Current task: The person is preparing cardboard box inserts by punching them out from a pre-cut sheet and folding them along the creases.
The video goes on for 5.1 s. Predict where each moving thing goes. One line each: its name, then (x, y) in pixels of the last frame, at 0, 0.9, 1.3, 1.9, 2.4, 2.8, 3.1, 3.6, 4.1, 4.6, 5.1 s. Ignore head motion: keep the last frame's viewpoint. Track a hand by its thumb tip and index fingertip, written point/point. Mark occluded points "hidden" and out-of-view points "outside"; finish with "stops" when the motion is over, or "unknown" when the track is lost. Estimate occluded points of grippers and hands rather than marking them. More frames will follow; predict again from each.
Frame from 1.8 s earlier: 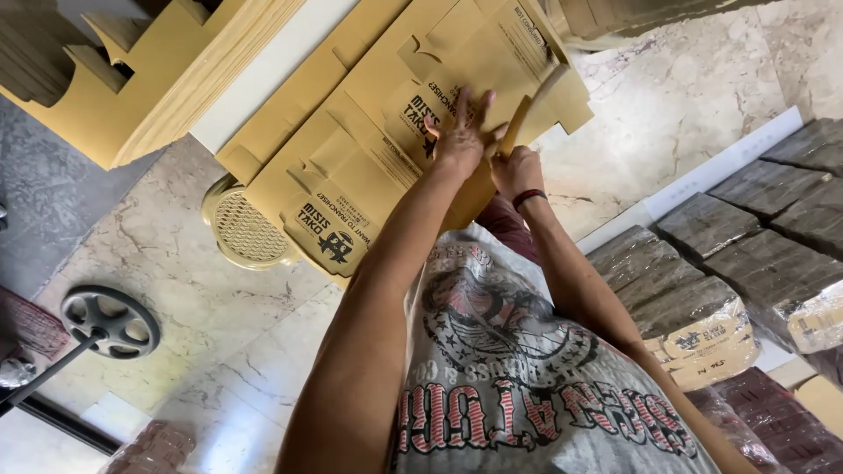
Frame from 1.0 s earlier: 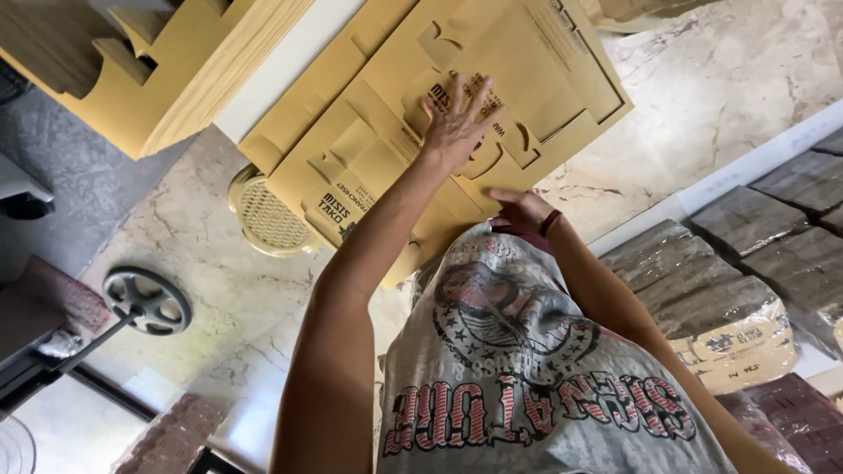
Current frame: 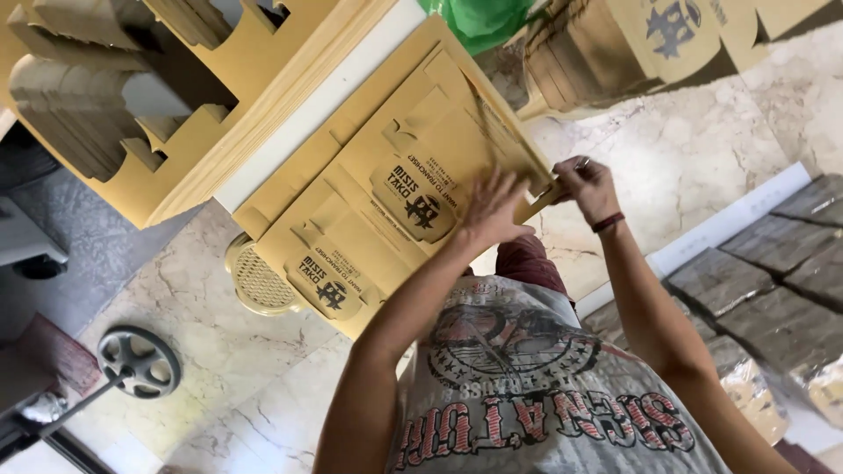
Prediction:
bunch of printed cardboard box blanks: (458, 165) (451, 143) (452, 158) (519, 118) outside outside outside outside (643, 52) stops
bunch of die-cut cardboard sheet frames: (389, 204) (389, 212) (388, 216) (375, 212) (381, 211) (381, 211) (381, 211) (381, 211) (381, 211) (386, 201) (392, 186)
bunch of printed cardboard box blanks: (336, 250) (346, 257) (348, 261) (343, 261) (345, 260) (345, 260) (345, 260) (345, 260) (345, 260) (348, 251) (354, 237)
left hand: (535, 231)/(529, 180) (508, 239)/(488, 238) (499, 249)/(487, 244) (515, 227)/(512, 214) (600, 95)/(587, 64) (679, 35)/(620, 2) (649, 36)/(593, 1) outside (439, 220)/(408, 211) (349, 331)/(345, 323) (391, 251)/(360, 227)
right hand: (554, 164)/(555, 170) (514, 151)/(534, 159) (510, 156)/(531, 143) (630, 123)/(644, 135) outside outside outside outside (719, 82)/(717, 94) (448, 240)/(444, 240) (454, 234)/(463, 227)

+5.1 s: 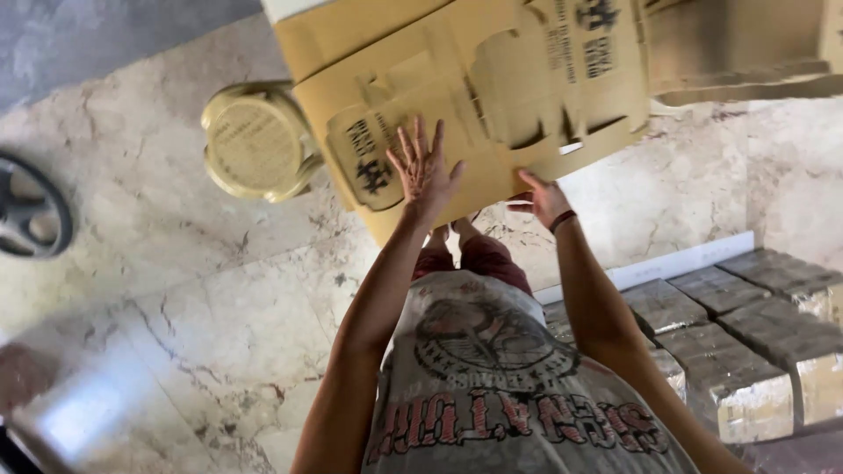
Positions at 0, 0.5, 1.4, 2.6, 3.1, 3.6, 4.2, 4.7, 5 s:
bunch of die-cut cardboard sheet frames: (474, 92) (467, 104) (480, 100) (461, 110) (460, 104) (456, 111) stops
bunch of printed cardboard box blanks: (408, 134) (407, 143) (412, 145) (402, 155) (396, 158) (387, 154) (402, 159) stops
left hand: (455, 160)/(432, 120) (486, 157)/(437, 108) (390, 229)/(391, 225) (393, 244)/(383, 236) (458, 182)/(416, 147) (471, 163)/(425, 121) (472, 182)/(448, 119) (470, 184)/(450, 119) (462, 185)/(449, 122)
right hand: (520, 168)/(521, 168) (540, 163)/(547, 154) (632, 111)/(631, 145) (586, 136)/(587, 149) (496, 182)/(509, 191) (501, 179)/(508, 205) (480, 186)/(495, 206) (478, 187)/(487, 207) (465, 197)/(493, 223)

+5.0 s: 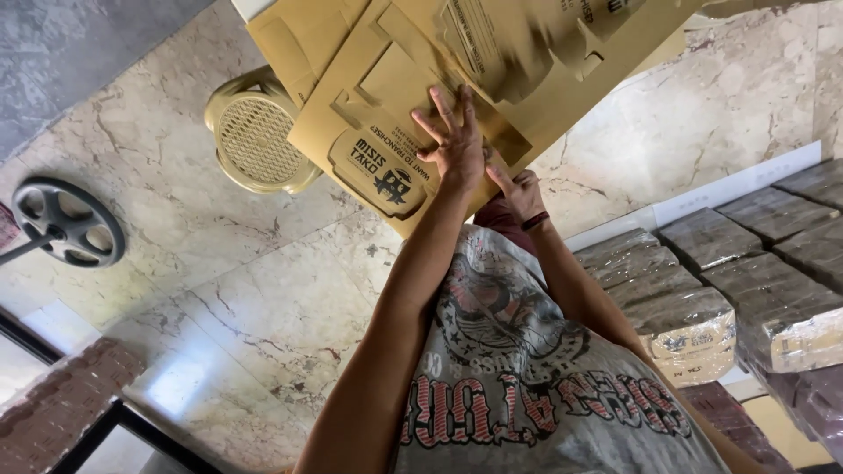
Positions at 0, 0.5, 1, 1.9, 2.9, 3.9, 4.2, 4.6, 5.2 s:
bunch of die-cut cardboard sheet frames: (474, 72) (481, 68) (476, 84) (474, 84) (474, 73) (454, 57) (455, 62) (472, 83) (484, 65)
bunch of printed cardboard box blanks: (419, 134) (421, 132) (420, 132) (417, 129) (418, 131) (401, 132) (403, 136) (405, 148) (424, 139)
left hand: (483, 154)/(461, 88) (501, 138)/(452, 80) (455, 161)/(448, 106) (434, 176)/(447, 138) (417, 165)/(417, 129) (399, 206)/(398, 216) (391, 201)/(389, 212) (373, 211)/(365, 214) (265, 158)/(267, 144)
right hand: (487, 170)/(520, 193) (494, 167)/(511, 186) (486, 177)/(482, 183) (449, 188)/(456, 190) (444, 193)/(457, 186) outside outside (672, 25)/outside outside

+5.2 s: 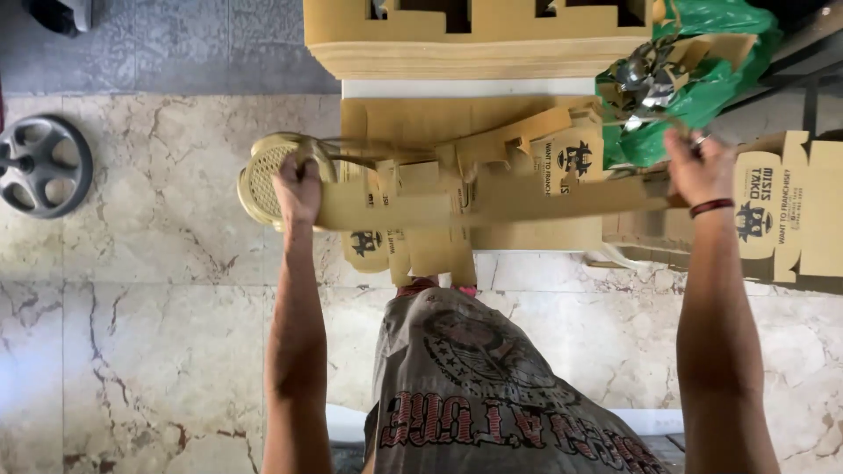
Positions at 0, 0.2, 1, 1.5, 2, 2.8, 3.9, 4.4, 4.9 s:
bunch of die-cut cardboard sheet frames: (481, 178) (486, 155) (496, 200) (507, 129) outside outside outside (481, 40) (492, 165)
left hand: (311, 164)/(319, 157) (294, 159)/(295, 145) (349, 177)/(351, 158) (307, 41)/(314, 31) outside outside outside unknown
right hand: (666, 135)/(671, 149) (722, 136)/(723, 144) (700, 198)/(704, 216) (836, 65)/(827, 50) unknown

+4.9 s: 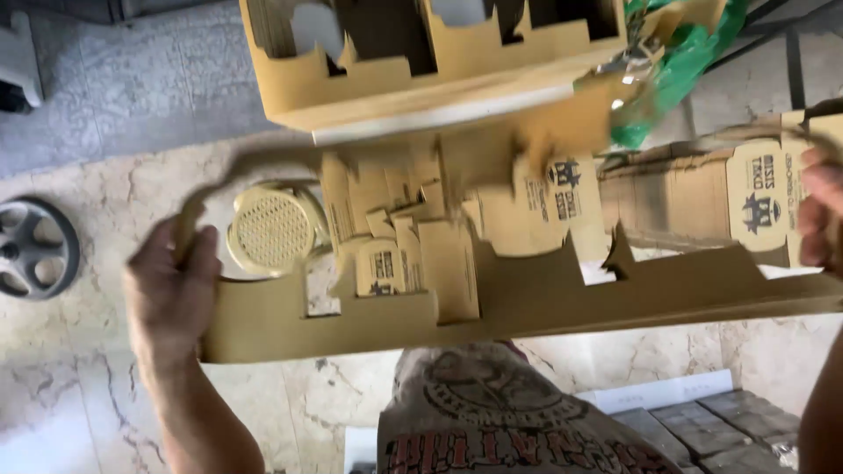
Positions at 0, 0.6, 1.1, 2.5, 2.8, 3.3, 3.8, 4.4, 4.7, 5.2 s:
bunch of die-cut cardboard sheet frames: (481, 244) (480, 228) (465, 222) (462, 225) (458, 220) (463, 218) (467, 220) (463, 221) (471, 217) (473, 216)
left hand: (208, 230)/(208, 199) (286, 286)/(285, 286) (340, 266)/(336, 269) (359, 282)/(324, 258) (378, 324)/(381, 276) (367, 325)/(384, 285) (369, 321)/(378, 281) (352, 255)/(327, 243) (337, 251)/(334, 246) (335, 247)/(336, 243)
right hand: (791, 186)/(783, 174) (700, 229)/(714, 233) (606, 228)/(614, 234) (586, 253)/(610, 229) (585, 286)/(580, 250) (590, 277)/(584, 264) (596, 277)/(589, 267) (608, 215)/(617, 211) (603, 204)/(606, 201) (609, 204)/(614, 203)

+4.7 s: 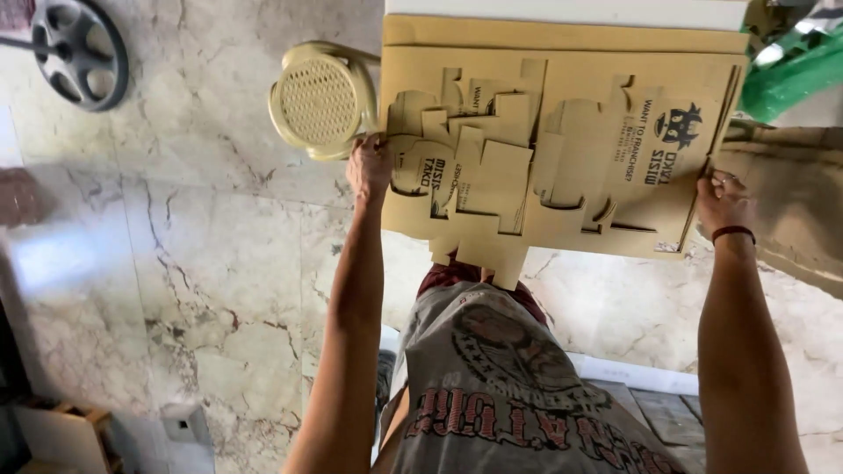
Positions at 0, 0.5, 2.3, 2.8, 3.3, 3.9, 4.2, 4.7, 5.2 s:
bunch of die-cut cardboard sheet frames: (543, 147) (547, 147) outside outside outside outside outside hidden hidden
left hand: (386, 142)/(384, 135) (385, 136)/(387, 133) outside outside outside outside (395, 5)/outside (428, 231)/(411, 197) (468, 163)/(475, 118)

